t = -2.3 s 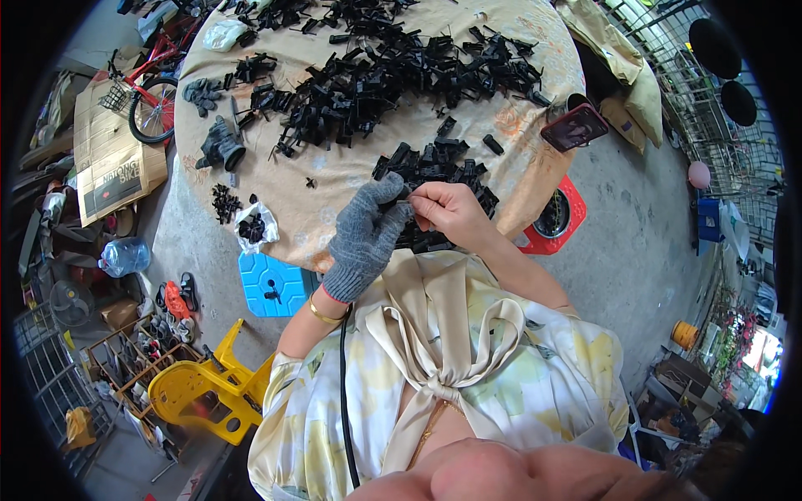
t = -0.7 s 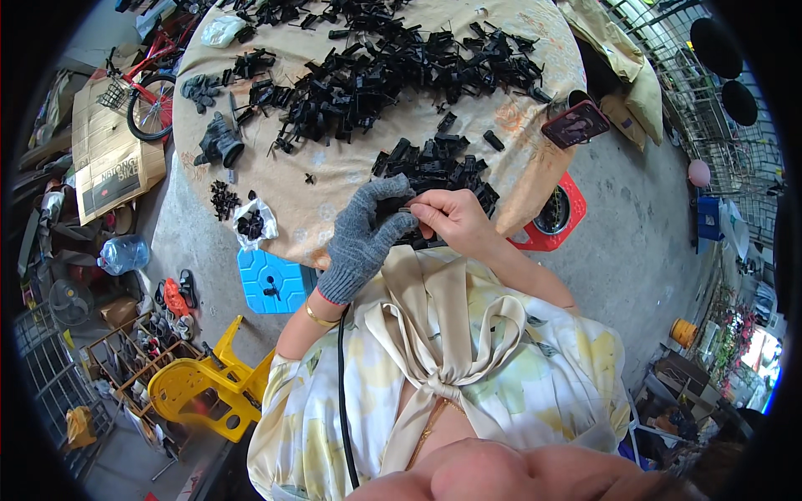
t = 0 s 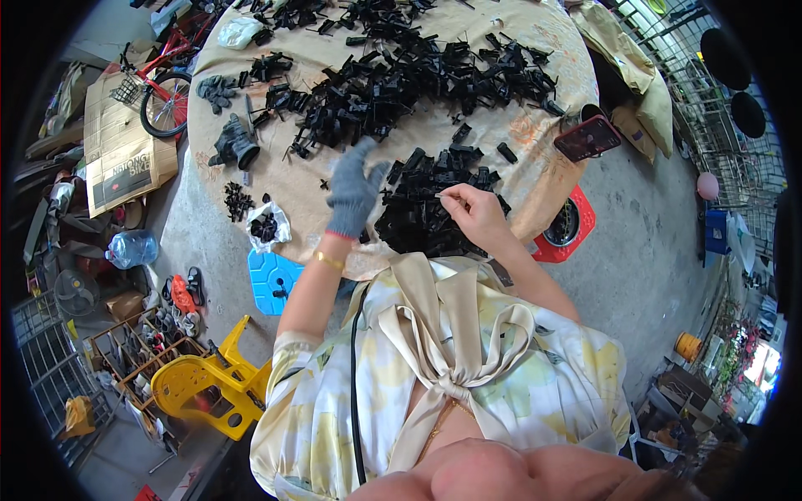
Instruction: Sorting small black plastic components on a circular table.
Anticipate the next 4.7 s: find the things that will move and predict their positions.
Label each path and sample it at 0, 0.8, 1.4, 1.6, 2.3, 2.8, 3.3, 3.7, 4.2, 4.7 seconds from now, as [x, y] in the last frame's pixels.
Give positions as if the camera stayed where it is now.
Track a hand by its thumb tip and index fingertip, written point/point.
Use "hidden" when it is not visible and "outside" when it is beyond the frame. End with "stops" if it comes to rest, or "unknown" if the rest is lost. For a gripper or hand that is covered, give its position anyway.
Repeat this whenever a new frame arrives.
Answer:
small metal trimming blade: [444, 197] [435, 182] [422, 192] [420, 204] [434, 198] [450, 210] [426, 212] [426, 210] [435, 215] [428, 199]
black plastic component: hidden [411, 187] [408, 200] [407, 200] [424, 209] [434, 220] [410, 210] [416, 213] hidden hidden
left hand: [390, 170]/[376, 149] [394, 175]/[405, 167] [426, 219]/[417, 177] [420, 213]/[413, 180] [425, 221]/[419, 170] [430, 241]/[430, 226] [424, 221]/[416, 194] [422, 220]/[417, 203] [380, 143]/[357, 133] [401, 179]/[401, 158]
right hand: [445, 200]/[444, 196] [427, 187]/[427, 176] [421, 203]/[422, 202] [425, 203]/[420, 210] [428, 211]/[429, 193] [441, 221]/[434, 207] [436, 213]/[433, 214] [428, 213]/[427, 218] [430, 219]/[435, 215] [422, 204]/[425, 188]

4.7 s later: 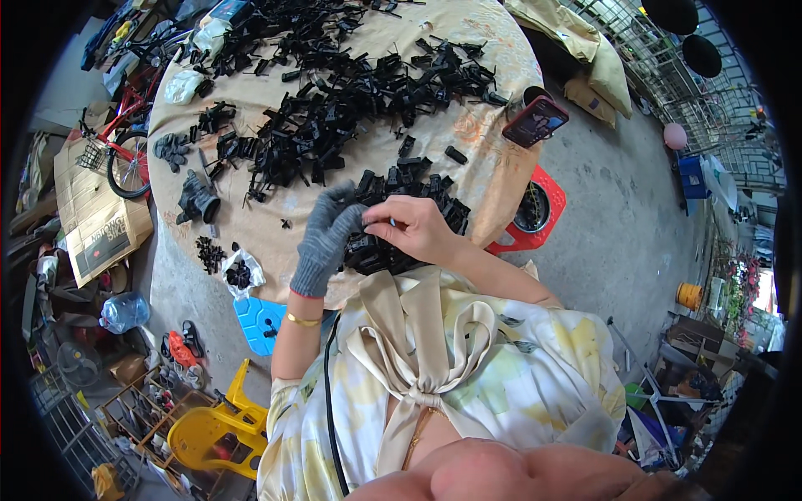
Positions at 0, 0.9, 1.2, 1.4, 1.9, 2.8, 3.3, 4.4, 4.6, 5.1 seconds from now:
small metal trimming blade: [376, 223] [373, 229] [372, 231] [375, 231] [391, 232] [373, 234] [368, 134] [362, 201] [359, 216] [364, 226]
black plastic component: [358, 223] [364, 221] [361, 229] [369, 233] [371, 235] [357, 237] hidden hidden hidden hidden
black plastic component: hidden hidden hidden hidden hidden hidden hidden [349, 211] [345, 219] [351, 234]
left hand: [349, 208]/[347, 186] [372, 240]/[356, 207] [372, 241]/[359, 217] [368, 240]/[361, 220] [354, 233]/[359, 203] [375, 244]/[365, 224] [382, 254]/[373, 218] [367, 224]/[348, 193] [364, 228]/[351, 201] [368, 237]/[354, 211]
right hand: [371, 229]/[371, 213] [379, 229]/[379, 232] [377, 229]/[376, 234] [376, 232]/[374, 237] [382, 243]/[384, 228] [378, 237]/[374, 241] [370, 145]/[376, 135] [366, 208]/[368, 212] [368, 218]/[366, 224] [369, 227]/[363, 233]

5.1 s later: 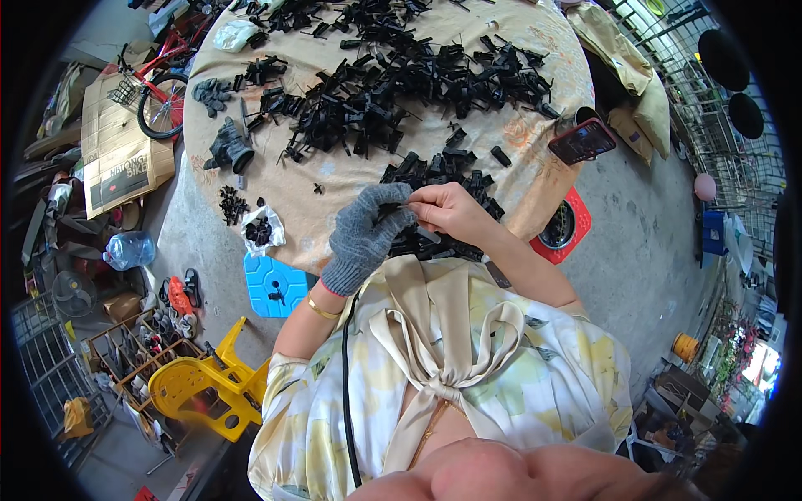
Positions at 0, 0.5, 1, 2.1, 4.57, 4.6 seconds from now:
small metal trimming blade: [406, 204] [440, 189] [424, 199] [413, 115] [419, 201] [418, 202]
black plastic component: [391, 209] [419, 200] [411, 212] hidden hidden hidden
left hand: [408, 216]/[400, 187] [413, 234]/[403, 179] [413, 231]/[407, 220] [398, 219]/[399, 197] [420, 236]/[414, 187] [419, 234]/[412, 187]
right hand: [411, 207]/[403, 211] [426, 206]/[426, 190] [421, 216]/[413, 203] [417, 122]/[414, 110] [407, 219]/[416, 203] [407, 218]/[415, 204]

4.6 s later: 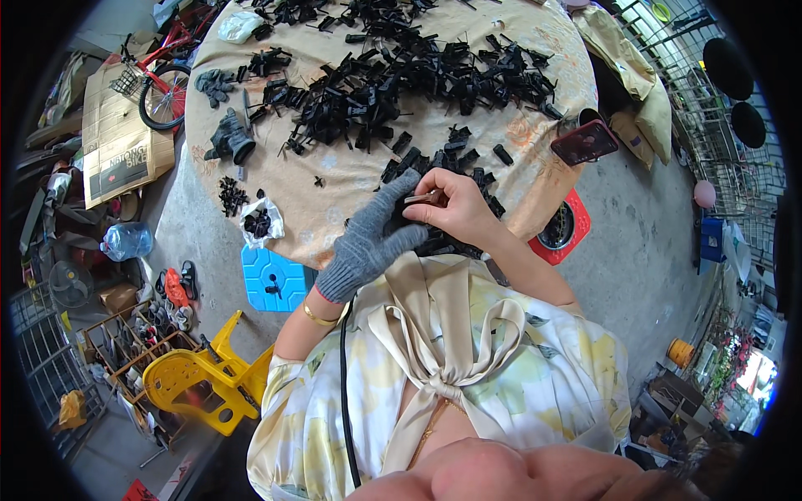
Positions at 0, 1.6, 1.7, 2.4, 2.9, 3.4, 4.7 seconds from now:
small metal trimming blade: [420, 197] [413, 214] [405, 207] [396, 125] [428, 183] [437, 196] [409, 207]
black plastic component: hidden hidden hidden hidden [401, 199] [417, 208] [394, 206]
left hand: [420, 229]/[414, 182] [405, 224]/[402, 203] [400, 221]/[395, 196] [381, 209]/[386, 195] [389, 202]/[395, 197] [409, 224]/[407, 186] [409, 219]/[401, 188]
right hand: [408, 212]/[417, 199] [407, 216]/[405, 225] [404, 210]/[403, 215] [413, 141]/[415, 139] [421, 192]/[424, 184] [436, 207]/[436, 187] [416, 207]/[410, 212]

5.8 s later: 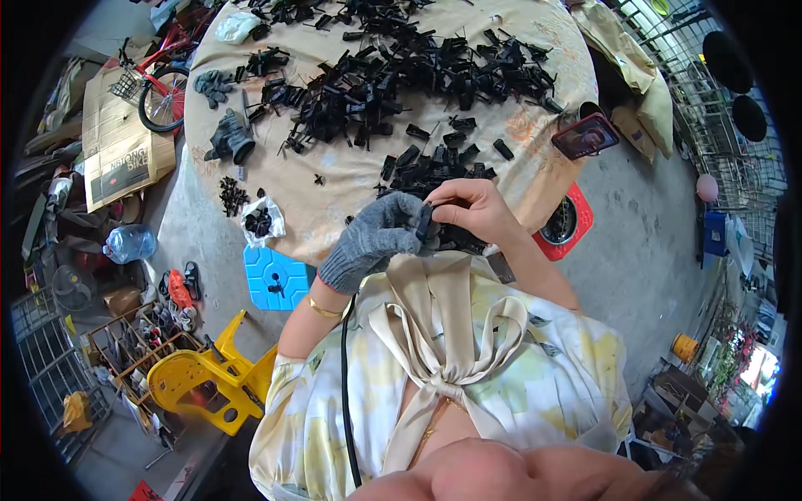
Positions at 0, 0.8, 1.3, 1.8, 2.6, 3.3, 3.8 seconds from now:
small metal trimming blade: [441, 203] [414, 207] [427, 130] [396, 160] [395, 190] [438, 189] [420, 194]
black plastic component: [425, 218] [399, 210] hidden hidden hidden hidden hidden
black plastic component: [417, 133] [417, 133] [418, 130] [379, 163] [377, 199] [415, 204] [407, 207]
left hand: [419, 239]/[422, 217] [411, 218]/[404, 196] [416, 225]/[419, 194] [406, 198]/[370, 142] [399, 206]/[386, 181] [406, 237]/[396, 181] [413, 223]/[406, 211]
right hand: [432, 213]/[427, 203] [421, 207]/[421, 212] [424, 142]/[432, 134] [392, 173]/[396, 170] [398, 194]/[394, 200] [425, 203]/[423, 192] [418, 208]/[410, 200]

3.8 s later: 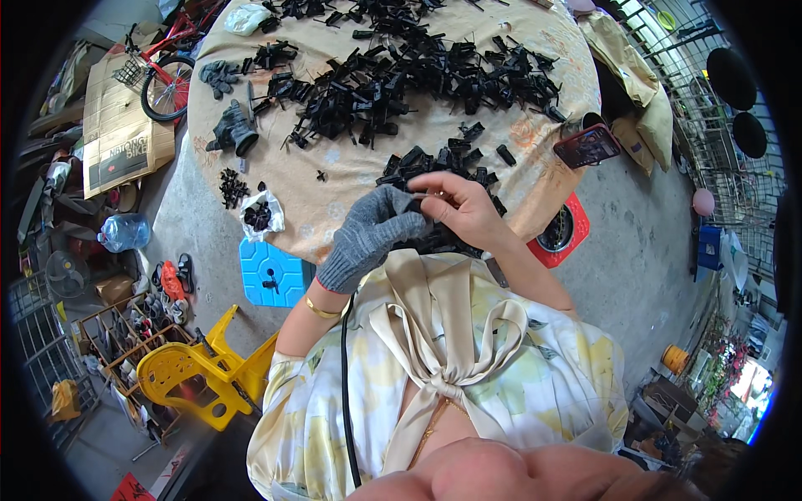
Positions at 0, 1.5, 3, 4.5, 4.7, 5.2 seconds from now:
small metal trimming blade: [425, 195] [393, 137] [403, 193] [408, 205] [407, 206] [403, 197]
black plastic component: hidden [386, 149] [394, 194] [393, 203] stops
left hand: [417, 223]/[410, 212] [362, 179]/[366, 161] [399, 206]/[390, 190] [410, 217]/[400, 188] [407, 215]/[400, 188] [398, 209]/[392, 192]
right hand: [423, 209]/[415, 200] [401, 140]/[393, 128] [406, 191]/[403, 201] [414, 201]/[408, 207] [413, 205]/[407, 210] [401, 199]/[397, 206]

